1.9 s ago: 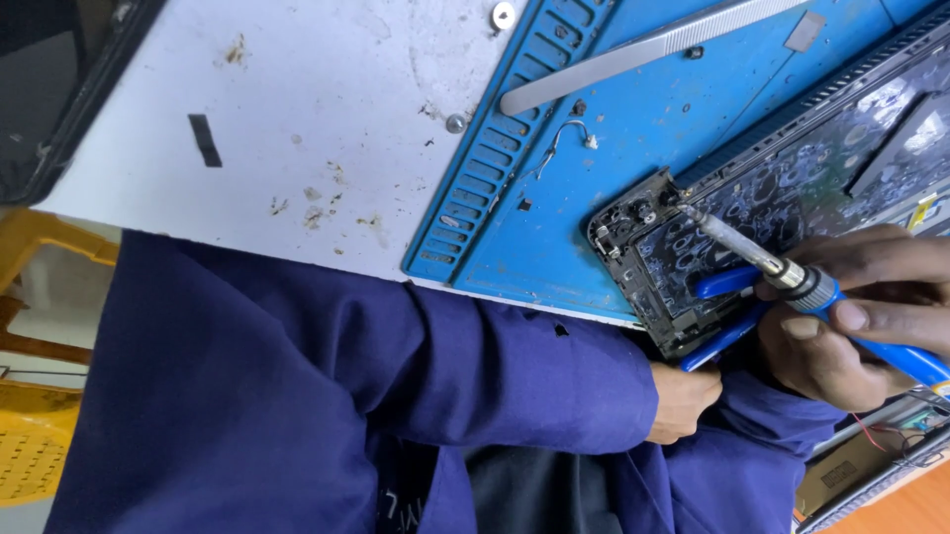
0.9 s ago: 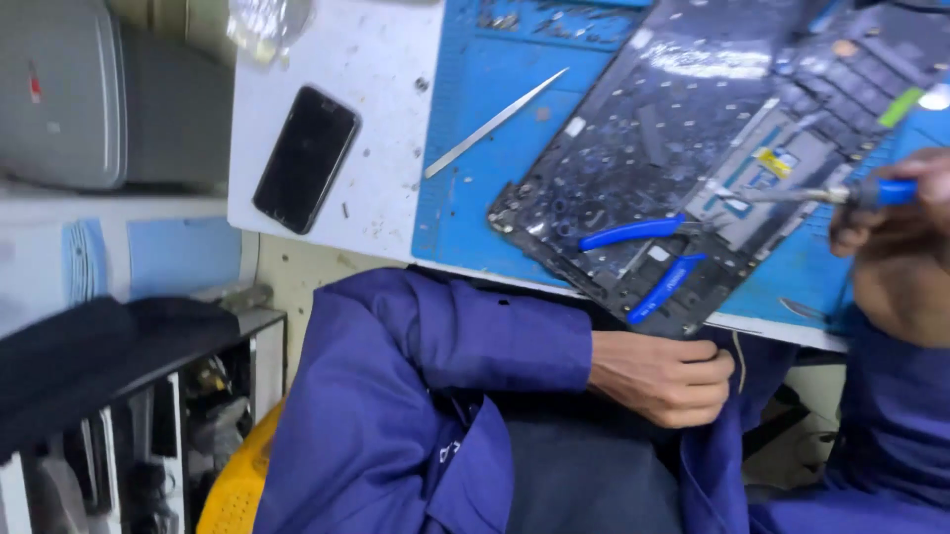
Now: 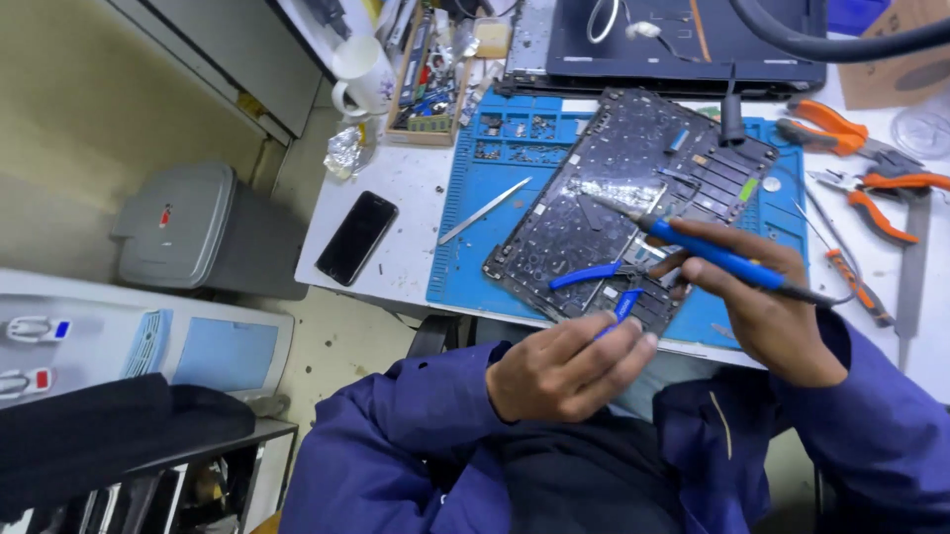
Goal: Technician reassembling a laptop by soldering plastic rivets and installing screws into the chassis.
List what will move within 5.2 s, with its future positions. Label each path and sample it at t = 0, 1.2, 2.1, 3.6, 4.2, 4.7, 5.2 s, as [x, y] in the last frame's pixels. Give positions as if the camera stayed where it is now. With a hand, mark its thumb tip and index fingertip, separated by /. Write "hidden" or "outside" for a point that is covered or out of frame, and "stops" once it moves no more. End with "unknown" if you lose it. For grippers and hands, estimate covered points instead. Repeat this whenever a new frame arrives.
blue soldering iron: [698, 248] [372, 175] stops
black laptop keyboard chassis: [631, 215] [631, 215] [628, 216] [684, 272] [675, 273] stops
orange and black screwdriver: [846, 270] [846, 270] [846, 270] [846, 270] [846, 270] [846, 270] [828, 216]
blue-handled flush cutters: [612, 286] [612, 286] [612, 286] [595, 319] stops
left hand: [637, 364]/[652, 343] [354, 183]/[371, 180] [512, 241]/[508, 205] [576, 255]/[584, 210] [597, 145]/[618, 148] [599, 151]/[608, 165] [632, 131]/[632, 132]
right hand: [687, 264]/[672, 224] [638, 327]/[621, 285] [606, 333]/[580, 302] [560, 363]/[539, 327] [657, 343]/[666, 299] [866, 265]/[871, 252] [880, 279]/[870, 251]

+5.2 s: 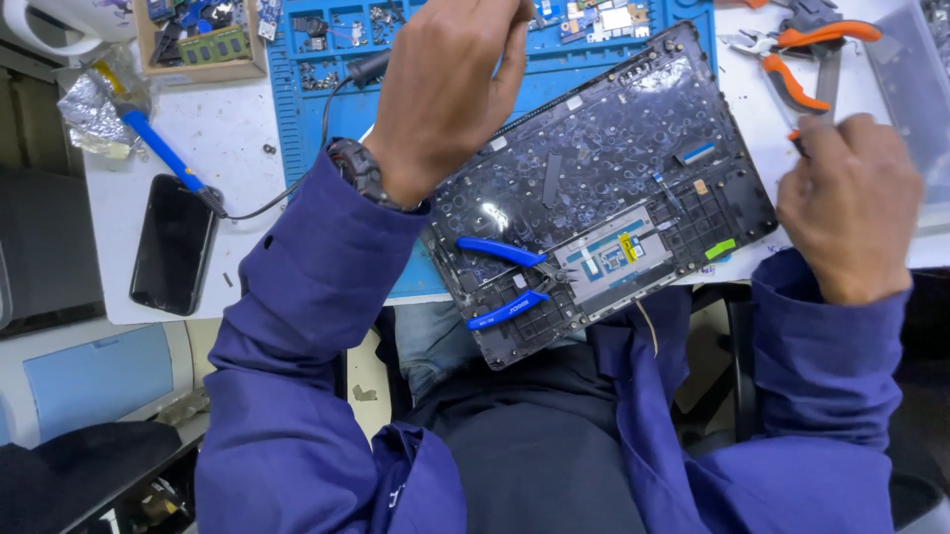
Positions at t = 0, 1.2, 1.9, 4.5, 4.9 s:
black rubber grip sleeve: [370, 67] [370, 67] [370, 67] [341, 41] [294, 56]
orange and black screwdriver: [797, 138] outside outside hidden [531, 86]
left hand: [517, 20]/[518, 23] [476, 102]/[477, 44] [477, 111]/[477, 49] [338, 52]/[326, 22] [510, 239]/[511, 231]
right hand: [809, 160]/[799, 126] [580, 91]/[564, 71] [577, 104]/[549, 81] unknown

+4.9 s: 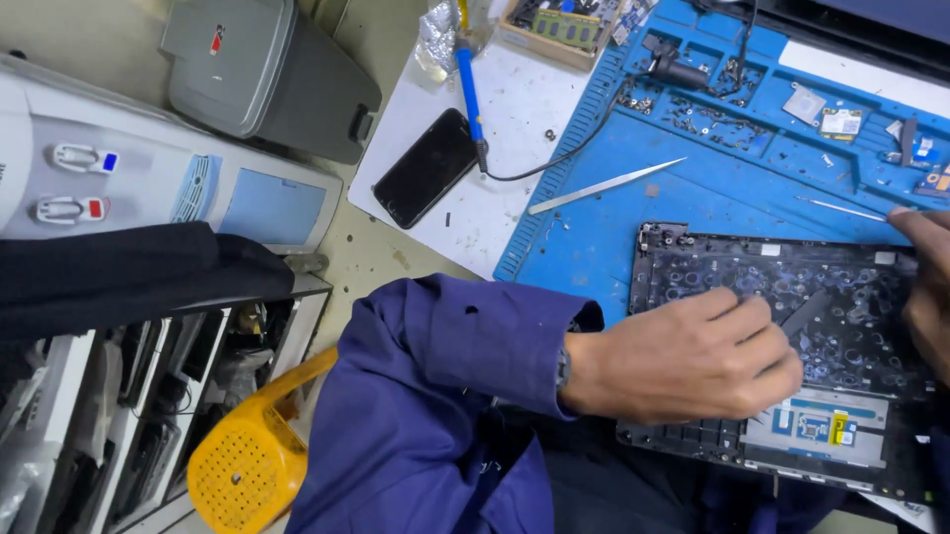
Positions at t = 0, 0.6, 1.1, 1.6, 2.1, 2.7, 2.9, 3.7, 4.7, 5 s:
blue soldering iron: [468, 82] [468, 82] [468, 82] [468, 82] [468, 82] [468, 82] [468, 82] [507, 64] [533, 200] [528, 192]
black rubber grip sleeve: [680, 73] [720, 109] [757, 142] [608, 186] [534, 173] [530, 172] [531, 168] [587, 147] [630, 286] [633, 273]
orange and black screwdriver: [901, 221] [820, 205] [785, 258] [785, 258] [785, 258] [785, 258] [785, 258] hidden hidden hidden
left hand: [772, 352]/[775, 345] [655, 53]/[689, 54] [741, 136]/[761, 118] [614, 194]/[615, 170] [537, 177]/[545, 156] [538, 174]/[543, 149] [540, 171]/[542, 143] [492, 63]/[528, 68] [626, 197]/[674, 162] [642, 231]/[662, 173]
right hand: [920, 278]/[898, 211] [855, 224]/[838, 181] [793, 192]/[807, 141] [853, 171]/[862, 173] [849, 180]/[857, 146] [578, 168]/[600, 181] [564, 172]/[576, 155] [636, 156]/[621, 124] [631, 261]/[662, 252] [668, 282]/[682, 231]

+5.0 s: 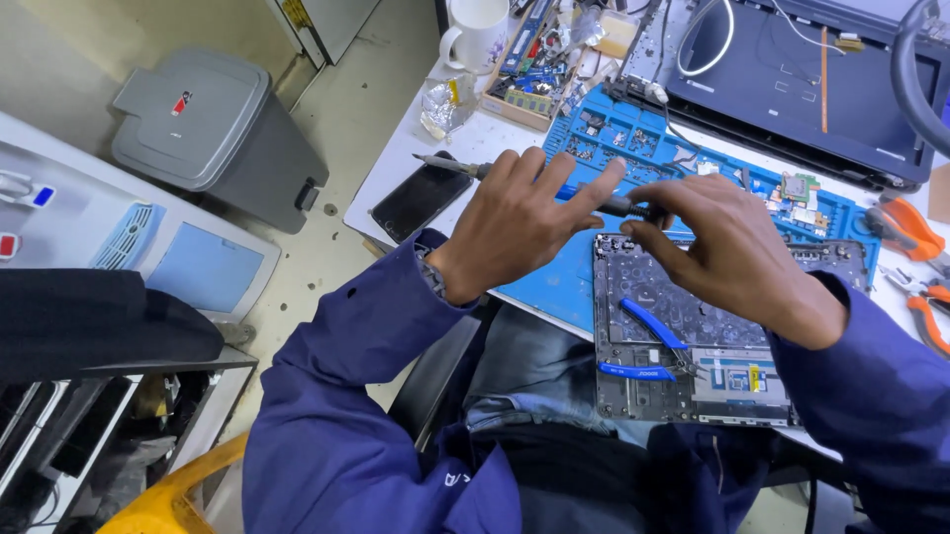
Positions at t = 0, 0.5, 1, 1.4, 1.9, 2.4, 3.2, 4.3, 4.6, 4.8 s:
blue soldering iron: [527, 181] [528, 184] [568, 215] [554, 225] [543, 216] [590, 238] [677, 232] [691, 238] [693, 247] [674, 238]
black rubber grip sleeve: [616, 205] [595, 195] [586, 212] [565, 223] [557, 215] [625, 221] [695, 214] [688, 240] [658, 266] [640, 250]
left hand: [600, 217]/[616, 165] [582, 200]/[574, 173] [610, 233]/[624, 204] [575, 247]/[592, 217] [560, 236]/[568, 214] [575, 256]/[593, 224] [665, 267]/[670, 250] [672, 275]/[675, 255] [683, 301]/[700, 231] [678, 264]/[683, 246]
right hand: [628, 235]/[630, 205] [644, 224]/[647, 209] [657, 210]/[646, 208] [658, 214]/[647, 211] [623, 249]/[617, 192] [676, 209]/[649, 199] [682, 230]/[688, 210] [732, 232]/[714, 205] [751, 197]/[728, 207] [748, 193]/[727, 200]

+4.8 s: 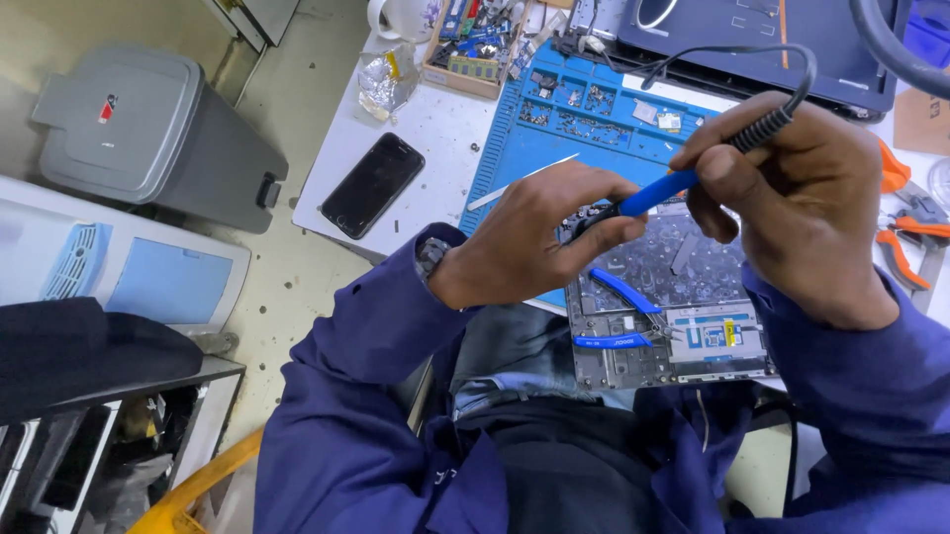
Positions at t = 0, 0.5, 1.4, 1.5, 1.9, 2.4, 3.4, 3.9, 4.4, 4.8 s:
blue soldering iron: [631, 206] [575, 169] [406, 139] [406, 142] [411, 143] [420, 130] stops
black rubber grip sleeve: [598, 223] [503, 162] [402, 98] [401, 99] [407, 98] [411, 99] [421, 102] stops
left hand: [638, 234]/[643, 213] [585, 180]/[586, 148] [387, 132]/[414, 126] [387, 132]/[416, 126] [394, 132]/[429, 124] [497, 171]/[526, 158] [681, 306]/[672, 307] [492, 232]/[493, 225] [548, 296]/[551, 279] [595, 397]/[614, 351]
right hand: [702, 151]/[682, 160] [617, 205]/[609, 167] [674, 278]/[649, 256] [673, 276]/[649, 256] [677, 277]/[658, 258] [745, 278]/[731, 257] [837, 285]/[827, 248] unknown

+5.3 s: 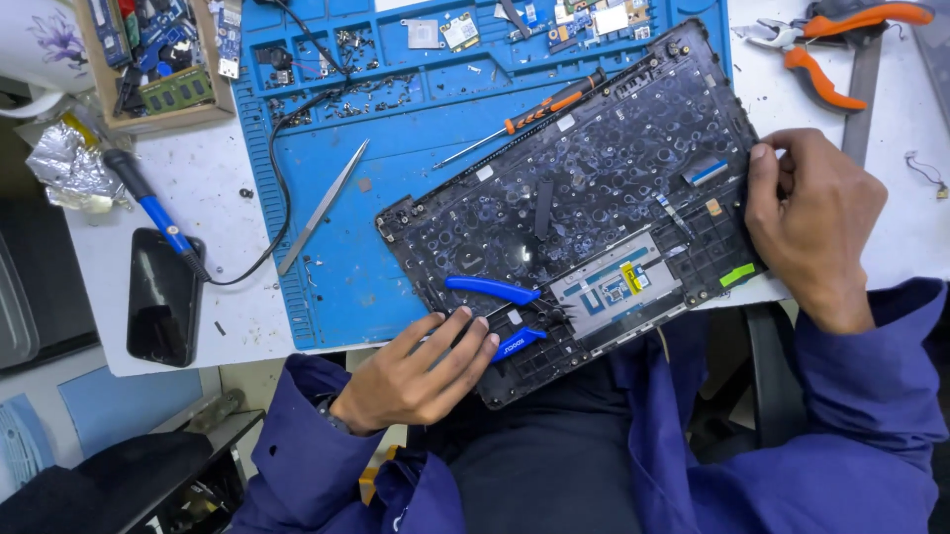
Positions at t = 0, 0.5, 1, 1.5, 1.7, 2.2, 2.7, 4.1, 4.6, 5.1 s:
black laptop keyboard chassis: [582, 220] [599, 251] [592, 248] [583, 256] stops
orange and black screwdriver: [520, 122] [520, 122] [520, 122] [534, 124] [533, 122] [537, 109] [557, 98] [558, 91] [562, 88] [542, 108]
blue-handled flush cutters: [508, 313] [517, 336] [497, 321] stops
left hand: [481, 357]/[496, 340] [486, 371]/[496, 358] [469, 345]/[480, 337] [397, 356]/[442, 358] [352, 280]/[361, 259] [387, 70]/[397, 81] [413, 83]/[395, 87] [378, 81]/[395, 86] [399, 95]/[399, 78] [393, 89]/[397, 81]
right hand: [766, 149]/[767, 153] [809, 206]/[811, 209] [776, 237]/[793, 197] [576, 120]/[572, 90] [573, 117]/[566, 93] [577, 94]/[565, 81] [600, 93]/[588, 73] [606, 79]/[596, 61] [609, 99]/[600, 59] [591, 126]/[579, 83]

